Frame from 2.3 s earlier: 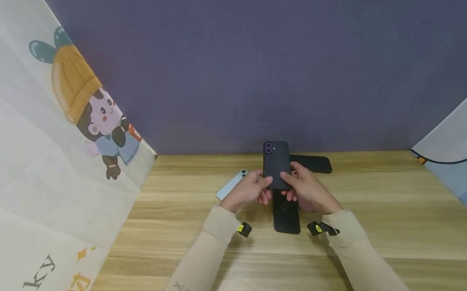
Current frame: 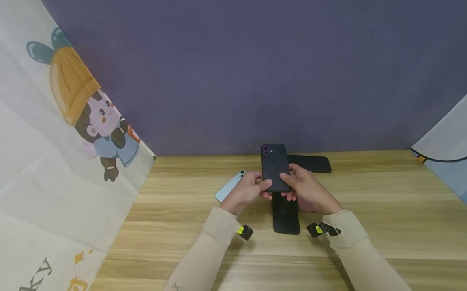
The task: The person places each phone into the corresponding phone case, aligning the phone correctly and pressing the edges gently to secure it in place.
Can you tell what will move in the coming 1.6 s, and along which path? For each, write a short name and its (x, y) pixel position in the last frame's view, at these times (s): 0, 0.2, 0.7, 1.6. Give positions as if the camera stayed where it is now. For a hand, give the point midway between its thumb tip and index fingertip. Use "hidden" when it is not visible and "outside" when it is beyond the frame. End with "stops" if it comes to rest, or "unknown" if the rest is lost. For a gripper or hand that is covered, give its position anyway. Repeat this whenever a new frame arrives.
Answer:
phone in black case with purple camera rings: (275, 168) (275, 169) (278, 167) (281, 155)
left hand: (276, 183) (276, 184) (278, 184) (282, 162)
right hand: (283, 173) (283, 173) (286, 171) (291, 163)

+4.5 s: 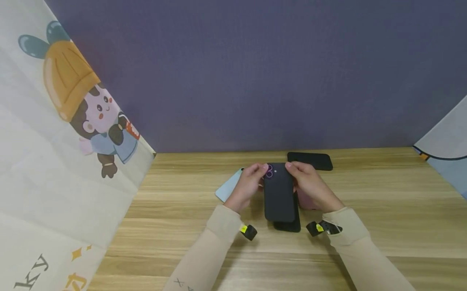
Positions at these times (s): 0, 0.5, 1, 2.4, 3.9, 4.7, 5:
phone in black case with purple camera rings: (279, 192) (281, 184) (286, 178) (273, 165) (279, 166) (276, 171) (275, 170)
left hand: (272, 169) (276, 172) (280, 179) (269, 169) (278, 178) (273, 175) (274, 175)
right hand: (287, 168) (296, 162) (305, 158) (281, 180) (290, 173) (286, 178) (286, 176)

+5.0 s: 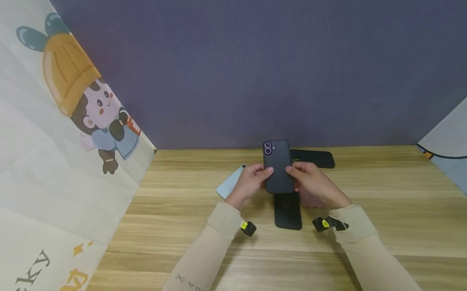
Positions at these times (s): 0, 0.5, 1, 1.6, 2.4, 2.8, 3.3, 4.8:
phone in black case with purple camera rings: (278, 167) (283, 169) (281, 170) (281, 171) (283, 170) (290, 167) (319, 162) (337, 186)
right hand: (289, 172) (292, 168) (292, 170) (292, 172) (294, 169) (302, 166) (330, 160) (347, 187)

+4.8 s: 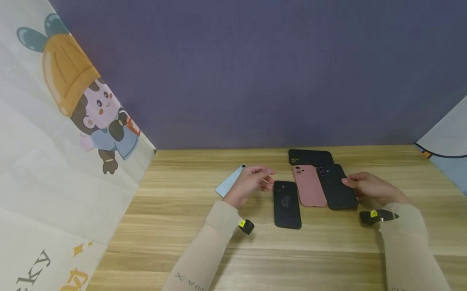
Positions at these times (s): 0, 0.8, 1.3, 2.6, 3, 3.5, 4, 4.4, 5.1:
phone in black case with purple camera rings: (336, 186) (332, 189) (332, 189) (320, 189) stops
bare black phone: (287, 205) (287, 205) (287, 205) (287, 205) (287, 205) (279, 211) (277, 212) (274, 212) (273, 211)
pink phone case: (309, 186) (309, 186) (309, 186) (309, 186) (309, 186) (297, 186) (293, 188) (292, 187) (289, 185)
left hand: (275, 173) (276, 173) (275, 172) (274, 172) (273, 180) (278, 198) (276, 201) stops
right hand: (346, 186) (343, 188) (343, 189) (332, 187) (315, 184) (299, 188) (294, 188) stops

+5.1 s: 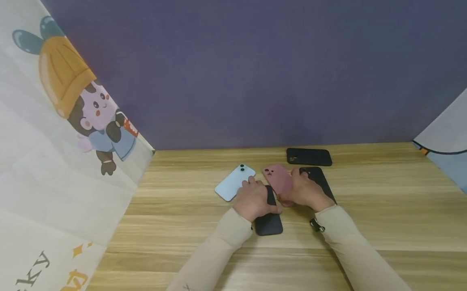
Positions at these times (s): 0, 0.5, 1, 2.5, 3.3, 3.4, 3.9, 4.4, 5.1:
bare black phone: (266, 210) (265, 210) (264, 210) (266, 210) (263, 204) (263, 203) (263, 189) (262, 184) (255, 183)
pink phone case: (281, 184) (284, 184) (284, 184) (292, 184) (293, 182) (292, 182) (294, 178) (295, 177) (292, 180)
left hand: (272, 201) (272, 201) (272, 201) (265, 200) (262, 193) (264, 193) (261, 180) (259, 175) (250, 170)
right hand: (289, 185) (289, 186) (293, 188) (301, 185) stops

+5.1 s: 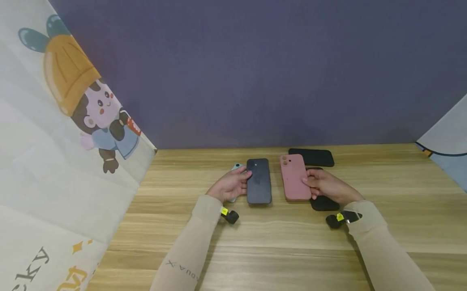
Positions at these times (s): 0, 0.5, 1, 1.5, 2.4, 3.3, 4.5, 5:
pink phone case: (296, 177) (295, 178) (294, 178) (295, 177) (294, 177) (289, 178) (286, 176) (284, 176)

